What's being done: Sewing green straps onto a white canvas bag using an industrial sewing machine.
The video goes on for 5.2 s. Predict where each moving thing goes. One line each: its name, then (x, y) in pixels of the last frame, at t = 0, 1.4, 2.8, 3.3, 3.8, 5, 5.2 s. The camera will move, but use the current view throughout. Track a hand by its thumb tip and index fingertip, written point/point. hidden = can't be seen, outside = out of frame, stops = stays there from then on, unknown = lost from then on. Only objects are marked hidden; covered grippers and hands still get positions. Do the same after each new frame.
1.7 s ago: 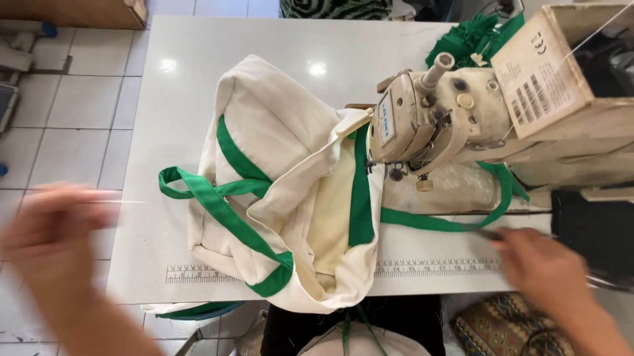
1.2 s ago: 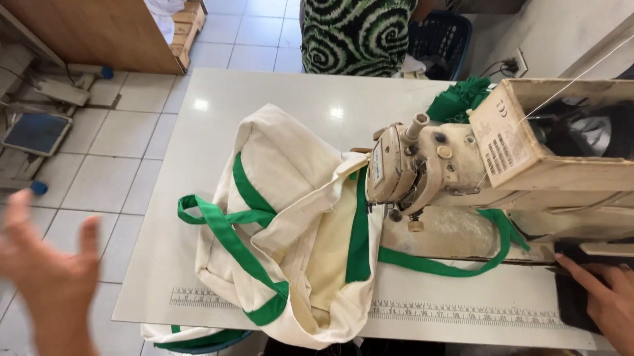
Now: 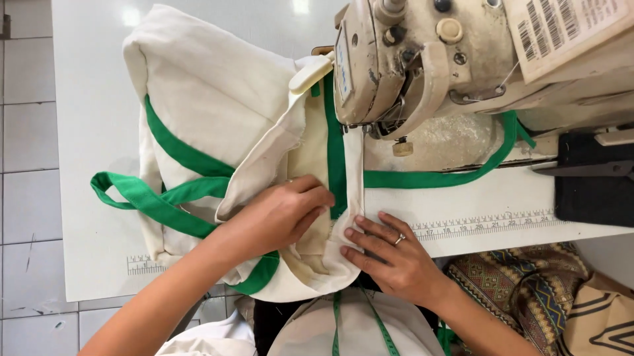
white canvas bag with green handles: (253, 153) (247, 153) (247, 163) (245, 159) (246, 169) stops
left hand: (317, 208)/(328, 206) (347, 200)/(336, 206) (324, 228)/(336, 219) (320, 224)/(331, 221) (351, 252)/(338, 221) (344, 228)/(341, 228) (343, 227)/(341, 230)
right hand: (357, 258)/(342, 249) (372, 218)/(358, 220) (344, 249)/(331, 245) (344, 287)/(338, 276) (345, 210)/(331, 205) (342, 211)/(349, 202) (340, 211)/(345, 199)

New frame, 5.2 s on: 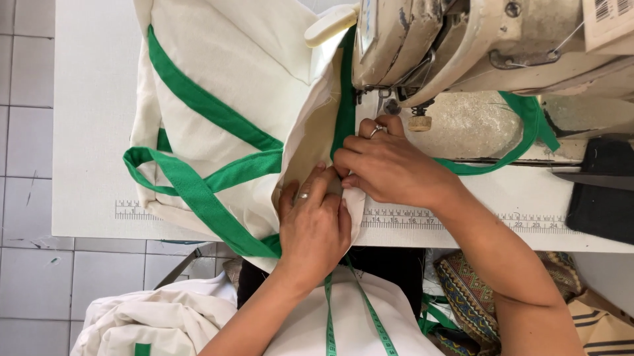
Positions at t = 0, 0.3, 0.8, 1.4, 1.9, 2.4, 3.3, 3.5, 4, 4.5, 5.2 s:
white canvas bag with green handles: (253, 129) (251, 130) (252, 127) (257, 109) (255, 109) (250, 86) (245, 42) (253, 34) (245, 55) (242, 56) (250, 64)
left hand: (343, 201)/(340, 205) (345, 206)/(342, 207) (345, 204)/(338, 208) (346, 188)/(360, 165) (347, 171)/(363, 152) (340, 157)/(354, 146) (327, 120)/(342, 103) (329, 112)/(343, 95) (274, 215)/(266, 191) (254, 173)/(255, 160) (334, 173)/(323, 163)
right hand: (343, 185)/(350, 174) (346, 186)/(348, 177) (353, 208)/(345, 197) (345, 212)/(350, 198) (361, 198)/(359, 183) (360, 173)/(359, 163) (370, 141)/(362, 119) (365, 129)/(357, 108) (365, 136)/(360, 115) (358, 138)/(358, 113) (360, 136)/(353, 140)

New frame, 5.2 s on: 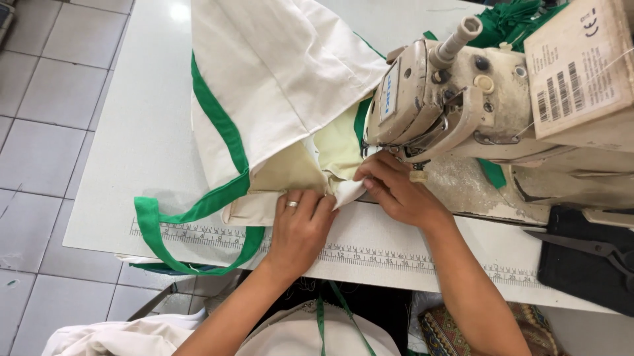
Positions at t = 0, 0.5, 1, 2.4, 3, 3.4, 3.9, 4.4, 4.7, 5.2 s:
white canvas bag with green handles: (282, 114) (286, 119) (284, 118) (285, 118) (282, 102) (283, 95) (276, 81) (280, 63) (289, 70) (245, 147)
left hand: (340, 209)/(331, 199) (341, 206)/(333, 204) (332, 194)/(327, 198) (376, 242)/(364, 221) (355, 237)/(360, 199) (362, 228)/(370, 179) (363, 205)/(366, 166) (363, 189)/(356, 158) (317, 190)/(309, 131) (335, 251)/(308, 247)
right hand: (365, 180)/(358, 182) (359, 177)/(362, 183) (354, 174)/(356, 176) (368, 219)/(367, 216) (365, 214)/(359, 205) (370, 212)/(360, 204) (372, 193)/(360, 185) (379, 182)/(360, 164) (375, 183)/(360, 169) (364, 201)/(357, 174)

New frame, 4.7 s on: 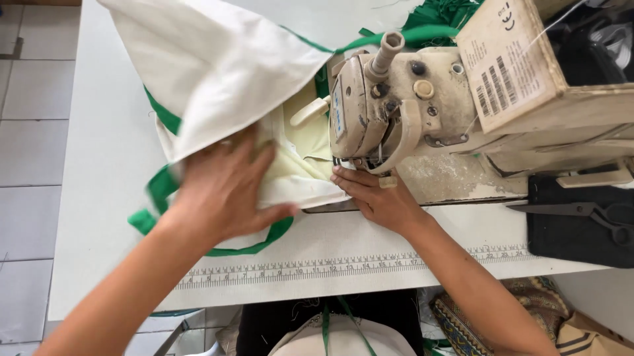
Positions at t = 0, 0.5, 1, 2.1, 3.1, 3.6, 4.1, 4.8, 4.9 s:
white canvas bag with green handles: (238, 99) (212, 181) (214, 149) (208, 150) (210, 145) (217, 198) (224, 197) (216, 186) (211, 181)
left hand: (290, 211)/(271, 155) (323, 264)/(297, 265) (292, 234)/(277, 210) (282, 218)/(278, 221) (281, 239)/(282, 239) (335, 258)/(338, 249) (350, 245)/(339, 225) (349, 230)/(345, 199) (347, 223)/(342, 197)
right hand: (349, 191)/(330, 180) (342, 210)/(329, 185) (326, 212)/(315, 194) (307, 204)/(312, 197) (300, 214)/(300, 209) (343, 244)/(343, 243) (352, 242)/(349, 241) (355, 220)/(343, 218) (354, 214)/(342, 213)

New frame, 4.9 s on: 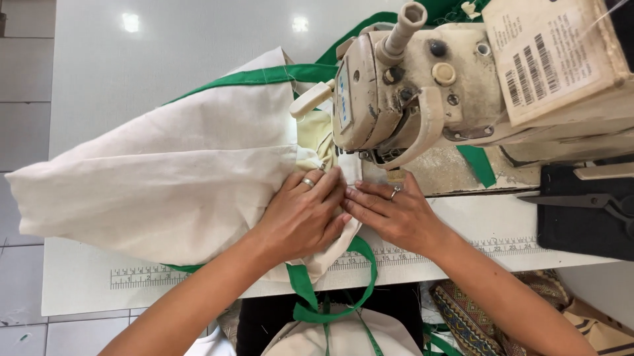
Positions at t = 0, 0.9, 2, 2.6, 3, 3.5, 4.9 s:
white canvas bag with green handles: (203, 173) (193, 148) (188, 164) (210, 191) (254, 224) (221, 201) (205, 220)
left hand: (349, 217)/(344, 189) (322, 179)/(325, 163) (263, 131)/(240, 93) (127, 171)/(127, 136) (222, 211)/(191, 178) (292, 248)/(303, 235) (319, 253)/(320, 235)
right hand: (356, 207)/(343, 205) (357, 177)/(335, 173) (347, 216)/(325, 216) (337, 230)/(327, 223) (344, 233)/(339, 229) (341, 236)/(334, 233) (332, 197)/(335, 200)

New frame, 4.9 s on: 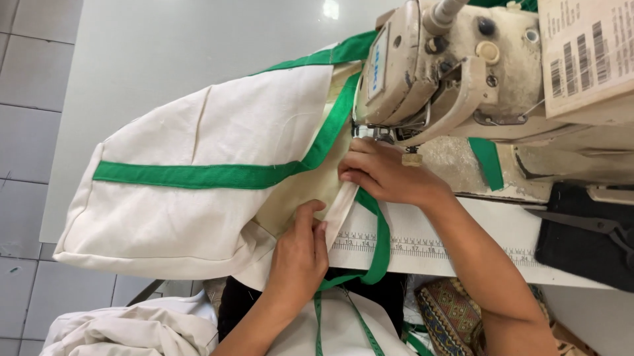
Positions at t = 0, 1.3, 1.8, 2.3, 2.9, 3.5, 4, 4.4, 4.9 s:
white canvas bag with green handles: (213, 178) (236, 187) (234, 185) (231, 190) stops
loose green fabric strap: (486, 162) (486, 162) (493, 146) (453, 191) outside (431, 309) (397, 311) (394, 284) (387, 289)
left hand: (321, 227)/(325, 209) (373, 198)/(371, 157) (375, 195)/(372, 154) (318, 202)/(330, 180) outside (404, 308)/(438, 311) (399, 285)/(416, 276) (390, 268)/(410, 254) (391, 280)/(401, 249)
right hand: (343, 174)/(345, 178) (354, 217)/(360, 205) (462, 172)/(465, 163) (472, 241)/(488, 225) outside (445, 314)/(459, 318) (429, 292)/(424, 275) (446, 288)/(408, 251) (401, 264)/(413, 282)

